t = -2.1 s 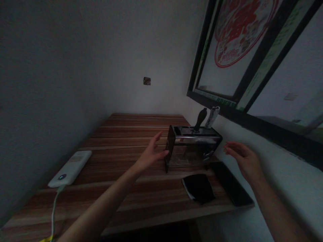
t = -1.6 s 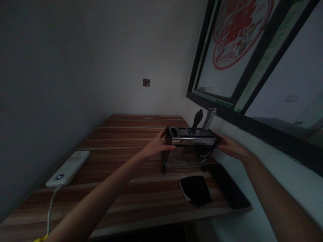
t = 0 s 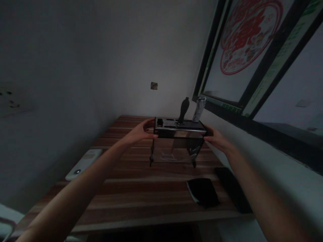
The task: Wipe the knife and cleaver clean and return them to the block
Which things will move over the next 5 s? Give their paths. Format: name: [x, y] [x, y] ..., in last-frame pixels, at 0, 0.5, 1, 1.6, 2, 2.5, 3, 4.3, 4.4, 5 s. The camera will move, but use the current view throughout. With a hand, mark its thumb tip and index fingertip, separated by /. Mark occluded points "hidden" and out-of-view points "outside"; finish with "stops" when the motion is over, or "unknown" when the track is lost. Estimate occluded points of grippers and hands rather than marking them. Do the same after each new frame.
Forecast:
metal and clear plastic knife block: [177, 141] [142, 142] [124, 143] [122, 142] [121, 140] stops
black cloth: [203, 192] [203, 192] [203, 192] [203, 192] [203, 192] [203, 192] [203, 192] [182, 184] [171, 182] [113, 179]
black-handled honing steel: [182, 117] [145, 118] [125, 120] [121, 119] [120, 119] [118, 118] stops
left hand: [159, 137]/[159, 120] [119, 137]/[125, 121] [100, 138]/[108, 124] [98, 137]/[105, 122] [97, 135]/[104, 123] [96, 133]/[101, 124] [105, 130]/[106, 122] [173, 177]/[173, 173] [162, 174]/[162, 169] [108, 169]/[107, 163]
right hand: [203, 138]/[198, 126] [165, 139]/[163, 124] [144, 140]/[145, 126] [140, 138]/[141, 125] [139, 138]/[141, 125] [137, 137]/[139, 124] [154, 143]/[153, 136] [193, 179]/[193, 174] [182, 175]/[182, 170] [128, 175]/[125, 167]

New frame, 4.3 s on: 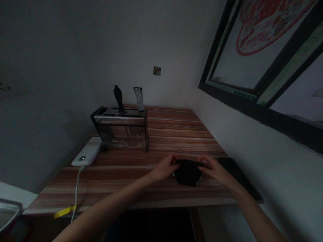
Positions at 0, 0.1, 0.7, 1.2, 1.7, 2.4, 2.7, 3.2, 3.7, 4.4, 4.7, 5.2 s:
black cloth: [188, 172] [176, 170] [119, 166] stops
left hand: [178, 165]/[177, 162] [168, 162]/[167, 158] [113, 156]/[112, 151] [115, 155]/[116, 151] [178, 176]/[176, 183] [171, 169]/[168, 182] [171, 170]/[169, 182] stops
right hand: [198, 168]/[198, 163] [187, 164]/[187, 159] [133, 163]/[130, 155] [136, 160]/[135, 156] [163, 147]/[155, 155] [157, 157]/[151, 163] stops

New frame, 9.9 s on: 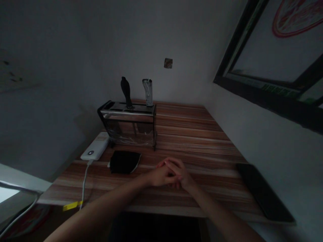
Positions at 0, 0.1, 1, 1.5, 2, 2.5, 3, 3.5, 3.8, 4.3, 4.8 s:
left hand: [182, 178]/[178, 188] [182, 179]/[178, 189] [182, 178]/[178, 188] [182, 179]/[178, 188] [182, 179]/[178, 188] [182, 180]/[178, 189] [182, 179]/[178, 188] [182, 187]/[180, 190] [135, 150]/[138, 152] [100, 116]/[100, 106] [105, 121]/[109, 115]
right hand: [165, 161]/[161, 167] [165, 161]/[160, 167] [165, 161]/[161, 167] [165, 161]/[160, 168] [165, 161]/[161, 168] [165, 161]/[160, 168] [165, 161]/[160, 167] [167, 160]/[162, 164] [172, 155]/[169, 157] [166, 126]/[167, 120] [150, 124]/[154, 108]

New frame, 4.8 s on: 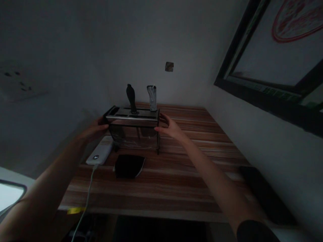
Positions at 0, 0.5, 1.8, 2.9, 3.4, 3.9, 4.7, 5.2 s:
metal and clear plastic knife block: [134, 130] [134, 129] [177, 134] stops
black cloth: [129, 166] [129, 166] [129, 166] [129, 166] [129, 166] [129, 166] [131, 167] [157, 177]
black-handled honing steel: [133, 106] [133, 106] [180, 110] [184, 111] stops
left hand: [110, 126]/[114, 119] [112, 125]/[116, 117] [156, 131]/[156, 116] [159, 131]/[159, 115] [158, 136]/[153, 112] [129, 154]/[131, 149] [127, 162]/[131, 156] [154, 171]/[156, 168]
right hand: [154, 129]/[158, 112] [155, 129]/[157, 113] [201, 133]/[199, 118] [203, 135]/[201, 119] [205, 136]/[204, 120] [180, 167]/[177, 168] [142, 162]/[143, 158] [167, 165]/[167, 161]

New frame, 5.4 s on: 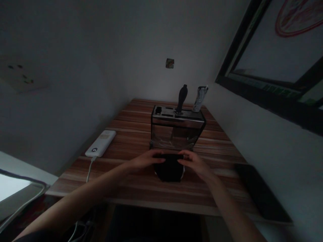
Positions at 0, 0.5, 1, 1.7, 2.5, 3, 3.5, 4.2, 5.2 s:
black cloth: [169, 167] [176, 165] [174, 169] [174, 177] [171, 176] [172, 174] [174, 174] [171, 174] [174, 176]
black-handled honing steel: [180, 106] [180, 106] [180, 106] [180, 106] [180, 109] [179, 110] [183, 94] [196, 47] [191, 172]
left hand: [167, 161]/[167, 160] [175, 165]/[178, 157] [174, 163]/[178, 160] [175, 170]/[176, 163] [175, 171]/[178, 166] [175, 168]/[177, 168] [175, 170]/[179, 166] [174, 170]/[178, 163] [172, 165]/[175, 165]
right hand: [178, 160]/[177, 156] [183, 159]/[185, 157] [195, 156]/[191, 157] [181, 101]/[175, 102] [177, 109]/[179, 112] [177, 107]/[180, 109] unknown

